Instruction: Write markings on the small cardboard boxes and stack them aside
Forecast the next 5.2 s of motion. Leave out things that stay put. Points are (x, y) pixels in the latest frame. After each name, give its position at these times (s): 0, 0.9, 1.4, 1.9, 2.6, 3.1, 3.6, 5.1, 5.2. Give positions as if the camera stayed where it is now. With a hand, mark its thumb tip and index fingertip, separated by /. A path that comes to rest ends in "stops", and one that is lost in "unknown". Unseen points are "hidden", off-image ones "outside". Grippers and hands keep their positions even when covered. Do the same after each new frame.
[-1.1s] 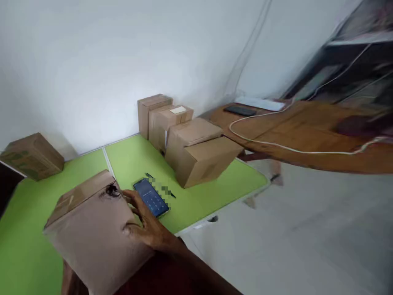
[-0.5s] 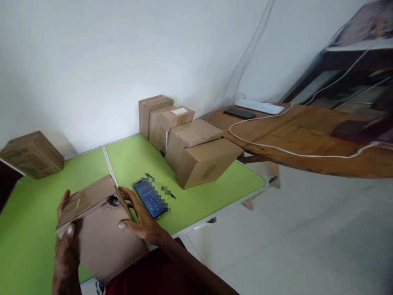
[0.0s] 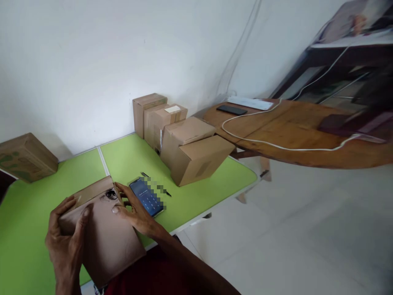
taped cardboard box with torn corner: (103, 231) (108, 226) (107, 230) (107, 229) (107, 231) (108, 232) (107, 229) (98, 247) (98, 247)
black and silver pen: (156, 184) (156, 184) (156, 184) (153, 178) (132, 199) (157, 183) hidden (158, 187) (158, 187)
smartphone with blue screen: (146, 197) (146, 197) (146, 197) (146, 197) (146, 197) (146, 197) (146, 197) (114, 219) (113, 220)
left hand: (86, 206)/(72, 201) (104, 208)/(83, 201) (96, 207)/(81, 194) (99, 206)/(84, 195) (102, 208)/(85, 198) (101, 205)/(84, 197) (101, 204)/(83, 195) (93, 211)/(82, 200) (93, 212)/(82, 201)
right hand: (111, 209)/(111, 183) (104, 214)/(109, 180) (148, 194)/(149, 185) (161, 185)/(157, 185) (116, 199)/(111, 200) (134, 180)/(133, 186) unknown

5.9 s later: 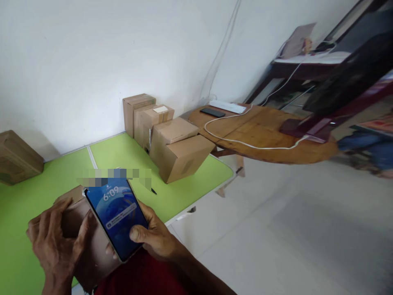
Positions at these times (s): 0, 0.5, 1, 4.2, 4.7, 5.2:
taped cardboard box with torn corner: (91, 244) (99, 232) (98, 232) hidden hidden hidden
smartphone with blue screen: (117, 216) (140, 197) (136, 195) (140, 193) stops
right hand: (129, 235)/(110, 209) (144, 197)/(132, 190) (137, 193)/(137, 192) (98, 221)/(94, 213) (234, 146)/(214, 142) (208, 166)/(199, 158)

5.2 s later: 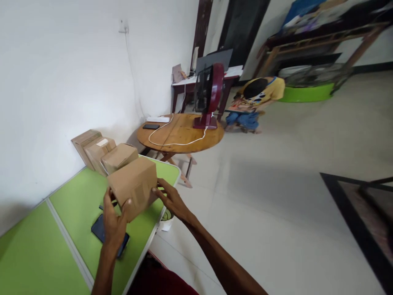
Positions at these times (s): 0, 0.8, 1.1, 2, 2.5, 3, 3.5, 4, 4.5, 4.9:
cardboard box with round hole and white label: (134, 188) outside outside outside outside outside outside outside outside outside
black and silver pen: (102, 207) (102, 207) (102, 207) (102, 207) (102, 207) (102, 207) (102, 207) (102, 207) (102, 207) (111, 218)
right hand: (152, 186)/(147, 180) outside/(62, 286) outside/(81, 289) (77, 269)/(80, 257) (83, 249)/(73, 259) (88, 257)/(82, 241) outside/(81, 227) outside/(69, 238) (116, 222)/(115, 216) (124, 221)/(125, 222)

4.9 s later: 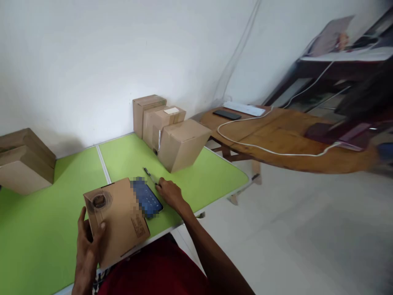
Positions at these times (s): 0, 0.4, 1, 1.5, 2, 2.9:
cardboard box with round hole and white label: (117, 221) (120, 220) (118, 226) (118, 228) (109, 224) (99, 226)
black and silver pen: (152, 177) (163, 182) (132, 209) (125, 206) (147, 174) (151, 180)
smartphone with blue screen: (147, 197) (147, 197) (147, 197) (147, 197) (147, 197) (148, 206)
left hand: (102, 216)/(84, 207) (105, 217)/(89, 207) (106, 221)/(91, 209) (106, 221)/(91, 210) (96, 221)/(82, 215) (86, 225)/(73, 220)
right hand: (158, 186)/(158, 187) (139, 185)/(141, 188) (119, 201)/(115, 200) (108, 207)/(104, 206) (152, 180)/(151, 180) (142, 210)/(143, 207)

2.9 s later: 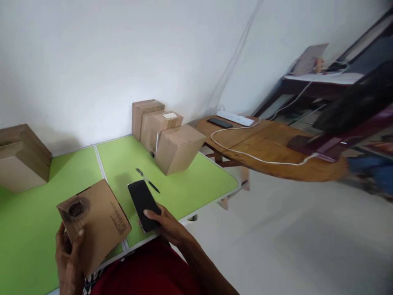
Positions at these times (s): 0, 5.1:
smartphone with blue screen: (145, 205) (138, 191)
left hand: (82, 223)/(67, 219) (141, 152)/(128, 146)
right hand: (139, 209)/(139, 207) (207, 137)/(194, 136)

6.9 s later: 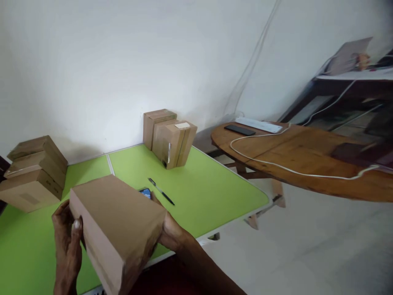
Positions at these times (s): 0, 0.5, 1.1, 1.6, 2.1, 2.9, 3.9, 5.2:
cardboard box with clear tape and torn flap: (117, 229) (107, 204) (108, 221) (118, 240) (127, 238) (128, 237) (127, 243) (127, 240)
black and silver pen: (161, 192) (161, 192) (161, 192) (161, 192) (161, 192) (167, 181) (168, 215) (167, 195)
smartphone with blue screen: (146, 194) (146, 194) (146, 194) (146, 194) (146, 194) (146, 194) (146, 194) (147, 204)
left hand: (77, 218)/(69, 201) (78, 218)/(81, 210) (110, 245)/(99, 237) (99, 222)/(84, 197) (118, 215)/(107, 211) (104, 204)/(103, 205) (104, 206)/(104, 207) (104, 208)/(102, 206)

